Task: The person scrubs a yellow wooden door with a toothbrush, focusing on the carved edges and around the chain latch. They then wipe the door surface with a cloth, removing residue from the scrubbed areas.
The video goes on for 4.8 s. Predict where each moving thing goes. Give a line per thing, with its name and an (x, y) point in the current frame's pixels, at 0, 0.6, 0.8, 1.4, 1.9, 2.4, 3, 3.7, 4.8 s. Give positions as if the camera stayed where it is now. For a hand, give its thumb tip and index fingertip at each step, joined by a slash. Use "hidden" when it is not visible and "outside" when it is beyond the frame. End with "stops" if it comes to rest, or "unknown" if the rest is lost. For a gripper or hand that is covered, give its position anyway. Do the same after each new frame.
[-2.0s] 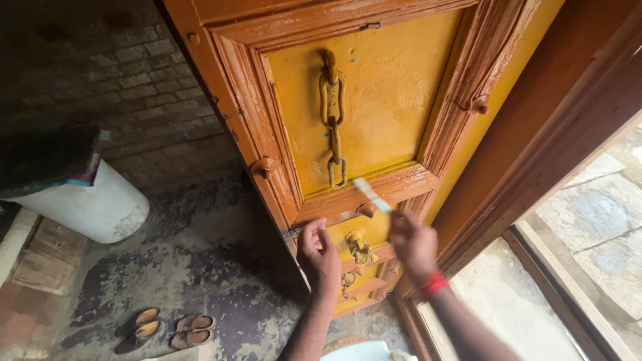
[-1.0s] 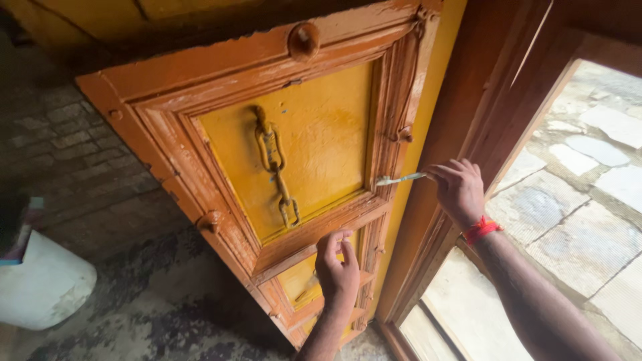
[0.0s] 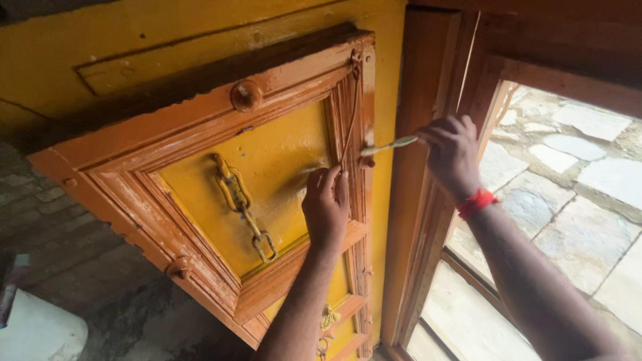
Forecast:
white and teal toothbrush: (393, 144) (384, 151) (383, 157) (361, 188) (358, 189) (355, 192) (381, 136) (364, 143) (367, 132)
left hand: (343, 175)/(337, 169) (340, 176)/(333, 167) (341, 178)/(334, 168) (329, 186)/(336, 167) (326, 185)/(338, 171) (324, 185)/(333, 167) (328, 178)/(322, 175) (329, 178)/(326, 178) (341, 180)/(337, 177)
right hand: (427, 131)/(416, 133) (413, 142)/(405, 139) (406, 157)/(405, 155) (349, 207)/(342, 212) (346, 201)/(338, 207) (347, 212)/(345, 218) (417, 137)/(411, 138) (404, 124)/(388, 130) (394, 117)/(383, 124)

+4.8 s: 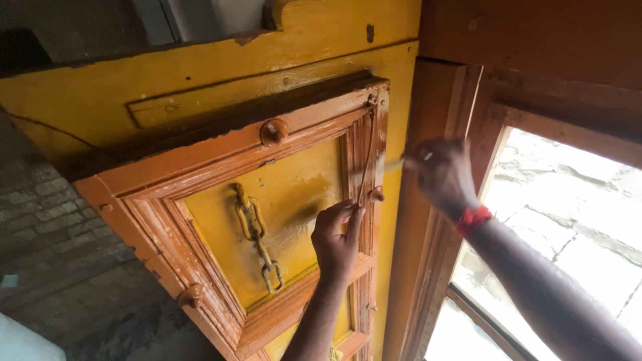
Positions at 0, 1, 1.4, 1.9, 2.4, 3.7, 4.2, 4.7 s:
white and teal toothbrush: (385, 167) (399, 149) (409, 150) (406, 107) (408, 79) (219, 131) (101, 178) (215, 142)
left hand: (359, 211)/(354, 208) (363, 212)/(357, 208) (367, 212)/(360, 209) (367, 210)/(362, 206) (370, 210)/(365, 207) (293, 246)/(295, 232) (247, 267)/(250, 255) (232, 277)/(234, 268)
right hand: (411, 155)/(401, 161) (434, 145)/(419, 148) (437, 163)/(427, 161) (441, 125)/(426, 128) (448, 89)/(432, 88) (295, 131)/(262, 124) (204, 177)/(148, 162) (289, 153)/(256, 133)

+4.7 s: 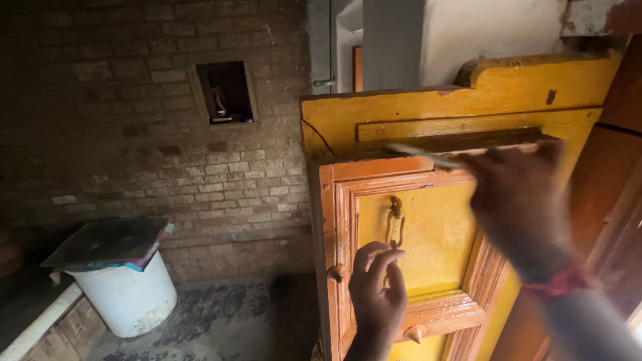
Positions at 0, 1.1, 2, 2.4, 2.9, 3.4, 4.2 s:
white and teal toothbrush: (426, 155) (418, 208) (447, 198) (494, 194) (483, 199) (522, 199) (500, 195)
left hand: (390, 262)/(398, 253) (344, 263)/(352, 255) (397, 257)/(407, 248) (404, 258)/(416, 249) (420, 255)/(433, 247) (427, 257)/(440, 249) (431, 257)/(444, 249)
right hand: (485, 176)/(460, 156) (422, 234)/(423, 221) (451, 225)/(453, 216) (512, 218)/(512, 209) (471, 231)/(464, 221) (506, 230)/(498, 218) (497, 231)/(493, 218)

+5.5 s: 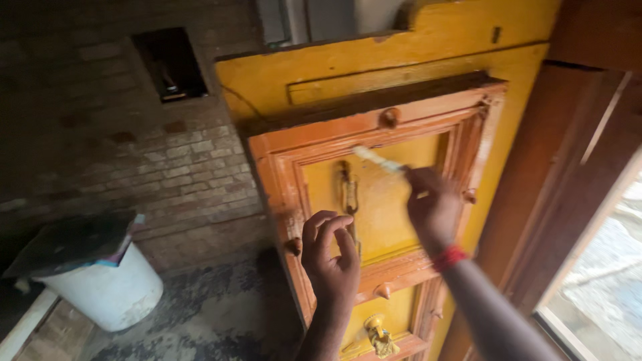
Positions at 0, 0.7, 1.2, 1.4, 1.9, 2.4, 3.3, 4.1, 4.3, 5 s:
white and teal toothbrush: (383, 162) (318, 168) (320, 201) (313, 181) (315, 202) (306, 189) (315, 241) (312, 237) (312, 280) (308, 250)
left hand: (339, 230)/(345, 220) (287, 233)/(294, 222) (270, 229)/(273, 216) (266, 231)/(268, 216) (269, 229)/(267, 217) (265, 234)/(265, 220) (271, 252)/(269, 232) (269, 262)/(271, 237) stops
right hand: (419, 180)/(406, 171) (353, 166)/(360, 163) (346, 174)/(346, 175) (343, 162)/(344, 167) (337, 173)/(337, 171) (342, 174)/(337, 178) (341, 247)/(342, 246) (313, 266)/(314, 267) (313, 294)/(314, 294) (313, 270)/(316, 272)

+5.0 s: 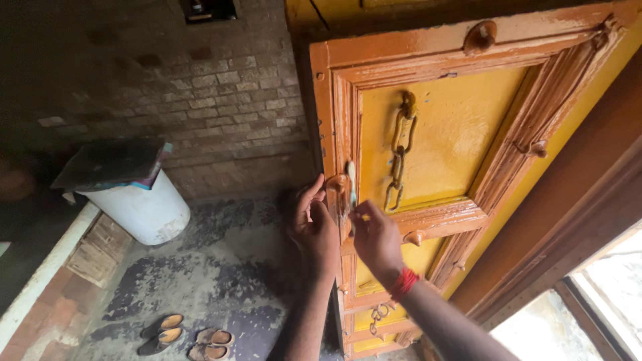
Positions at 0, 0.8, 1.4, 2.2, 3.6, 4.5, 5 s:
white and teal toothbrush: (352, 195) (361, 224) (369, 223) (411, 240) (396, 254) (447, 247) (483, 231)
left hand: (315, 201)/(321, 178) (320, 210)/(327, 193) (322, 219)/(326, 204) (328, 238)/(326, 222) (329, 247)/(329, 235) (338, 245)/(331, 233) (354, 261)/(335, 241)
right hand: (356, 215)/(358, 217) (398, 216)/(382, 214) (403, 215)/(393, 217) (443, 251)/(432, 251) (428, 252)/(416, 255) (476, 252)/(473, 252) (508, 236)/(503, 240)

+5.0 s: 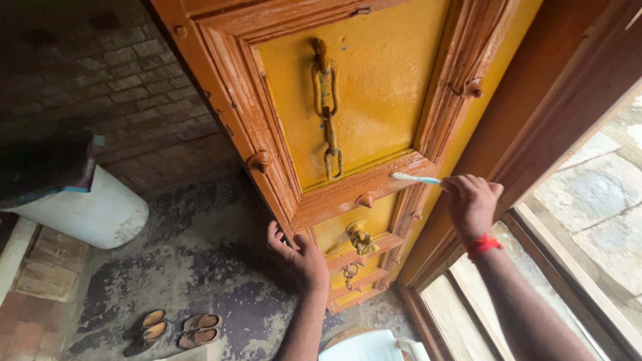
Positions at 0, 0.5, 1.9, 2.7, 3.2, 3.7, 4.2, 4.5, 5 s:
white and teal toothbrush: (421, 179) (406, 182) (410, 164) (419, 163) (391, 175) (318, 203) (321, 202) (331, 201) (330, 200)
yellow metal chain latch: (327, 114) (327, 114) (327, 114) (327, 114) (327, 114) (306, 114) (304, 115) (301, 118) (307, 116)
left hand: (296, 236)/(273, 221) (313, 237)/(309, 217) (313, 227)/(322, 219) (323, 224)/(333, 220) (327, 179)/(311, 168) (286, 193)/(279, 190) (277, 191)/(270, 186) (253, 197)/(244, 191) (240, 171)/(233, 163)
right hand: (445, 180)/(441, 184) (431, 189)/(427, 191) (434, 174)/(429, 178) (440, 176)/(437, 183) (399, 200)/(400, 198) (332, 225)/(331, 225) (336, 224)/(337, 223) stops

